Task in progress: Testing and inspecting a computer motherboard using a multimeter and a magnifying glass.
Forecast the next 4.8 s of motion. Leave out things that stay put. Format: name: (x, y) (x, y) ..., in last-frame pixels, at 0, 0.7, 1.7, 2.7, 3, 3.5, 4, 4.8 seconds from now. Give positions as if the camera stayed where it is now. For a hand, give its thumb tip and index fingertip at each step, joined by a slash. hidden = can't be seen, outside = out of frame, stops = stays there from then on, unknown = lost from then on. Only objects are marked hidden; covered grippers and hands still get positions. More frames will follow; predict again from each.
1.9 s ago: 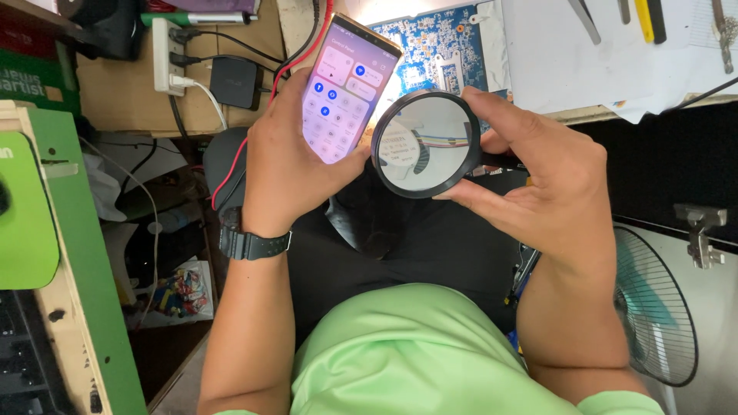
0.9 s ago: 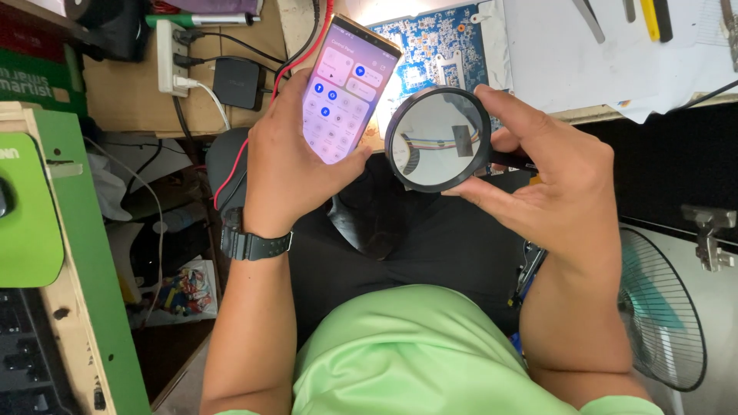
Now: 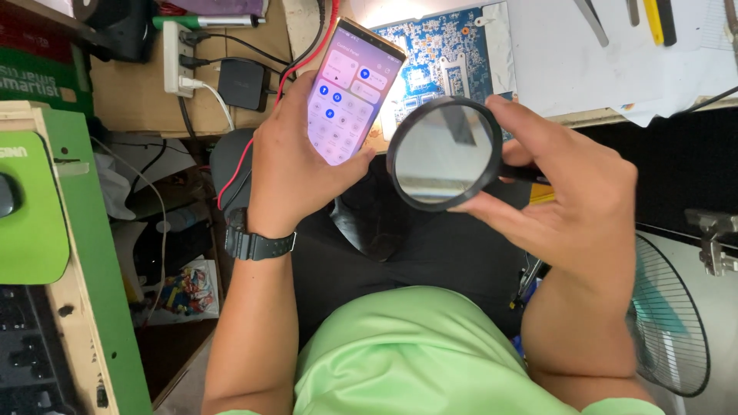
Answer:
black magnifying glass: (445, 153) (436, 152) (435, 138) (462, 174) (463, 175) (463, 172) (458, 162) (437, 142)
left hand: (367, 152)/(323, 75) (371, 148)/(325, 78) (359, 143)/(321, 55) (362, 149)/(335, 77) (368, 155)/(344, 86) (361, 155)/(340, 83) (350, 140)/(341, 84) (353, 136)/(342, 76)
right hand: (447, 193)/(496, 108) (445, 194)/(485, 113) (430, 193)/(474, 95) (444, 232)/(516, 115) (443, 232)/(516, 114) (444, 234)/(517, 111) (444, 223)/(507, 105) (431, 197)/(479, 95)

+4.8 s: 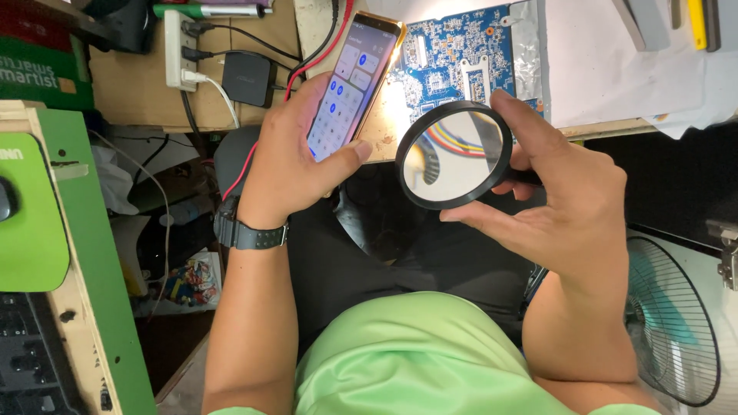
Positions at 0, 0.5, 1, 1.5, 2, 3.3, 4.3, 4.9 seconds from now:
gold-edged smartphone: (352, 91) (352, 92) (351, 83) (354, 75) (369, 87) (360, 74) stops
black magnifying glass: (454, 154) (448, 139) (451, 142) (457, 151) (456, 152) (458, 150) (453, 139) (451, 141)
left hand: (365, 145)/(355, 80) (364, 145)/(352, 78) (364, 145)/(335, 51) (362, 140)/(335, 54) (365, 150)/(343, 53) (366, 132)/(342, 40) (364, 136)/(340, 48) (364, 137)/(339, 48)
right hand: (446, 211)/(503, 107) (437, 195)/(491, 98) (441, 195)/(489, 95) (445, 209)/(503, 97) (441, 210)/(505, 95) (445, 209)/(507, 94) (443, 194)/(503, 82) (442, 191)/(498, 88)

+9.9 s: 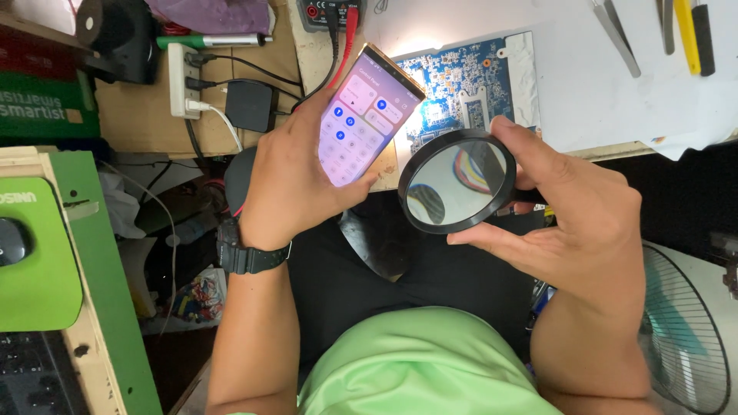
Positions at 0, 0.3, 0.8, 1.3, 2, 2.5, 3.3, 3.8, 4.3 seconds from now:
black magnifying glass: (458, 181) (460, 183) (460, 183) (458, 185) (462, 186) (465, 189) (467, 193) (466, 195) (462, 198)
right hand: (448, 233)/(502, 134) (449, 233)/(506, 137) (449, 234)/(506, 136) (449, 234)/(504, 138) (452, 236)/(509, 139) (454, 237)/(513, 142) (455, 241)/(514, 148) (454, 246)/(515, 150) (453, 250)/(508, 154)

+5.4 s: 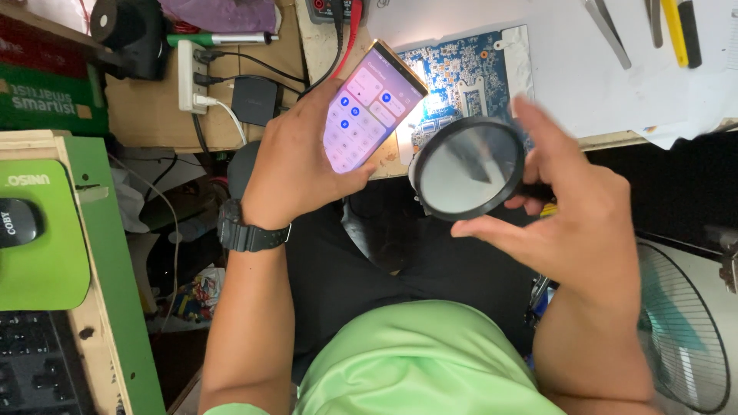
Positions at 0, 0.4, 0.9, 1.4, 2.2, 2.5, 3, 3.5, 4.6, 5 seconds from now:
gold-edged smartphone: (367, 111) (348, 105) (369, 93) (371, 154) (403, 179) (385, 175) (383, 126) (404, 126) (416, 129) (415, 128)
black magnifying glass: (469, 168) (540, 196) (526, 172) (616, 99) (500, 28) (599, 61) (545, 171) (550, 146) (494, 189) (497, 189)
blue motherboard with cooling fan: (465, 105) (465, 105) (465, 110) (474, 106) (450, 78) (460, 96) stops
left hand: (370, 169)/(342, 78) (371, 162)/(336, 91) (396, 154)/(357, 65) (399, 211)/(385, 108) (432, 231)/(396, 156) (403, 222)/(378, 173) (390, 186)/(375, 98) (401, 183)/(389, 97) (409, 182)/(411, 99) (409, 183)/(410, 100)
right hand: (455, 230)/(518, 112) (499, 194)/(481, 192) (467, 181)/(468, 168) (550, 149)/(543, 127) (511, 63)/(518, 44) (579, 93)/(575, 50) (568, 226)/(576, 154) (525, 190)/(603, 128) (494, 232)/(543, 162) (495, 230)/(547, 161)

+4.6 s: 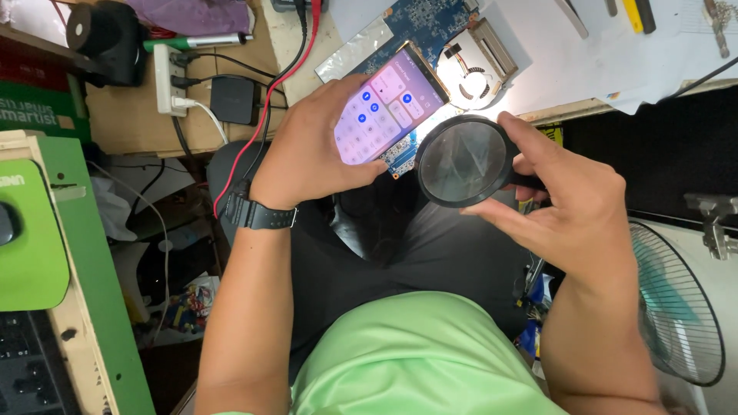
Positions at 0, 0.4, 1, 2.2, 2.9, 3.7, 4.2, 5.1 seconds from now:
gold-edged smartphone: (384, 108) (383, 108) (384, 108) (384, 108) (389, 118) (390, 105) (387, 90) (383, 78)
black magnifying glass: (464, 161) (467, 161) (476, 171) (506, 208) (485, 194) (466, 171) (460, 157) (458, 154)
left hand: (382, 162)/(376, 79) (382, 164)/(376, 80) (382, 164)/(376, 80) (379, 164)/(375, 79) (379, 184)/(379, 80) (381, 167)/(374, 69) (378, 147)/(375, 63) (375, 134)/(367, 44)
right hand: (468, 205)/(507, 129) (469, 203)/(511, 127) (475, 210)/(525, 134) (499, 246)/(572, 161) (487, 243)/(547, 153) (472, 218)/(511, 134) (465, 203)/(499, 120) (461, 202)/(500, 118)

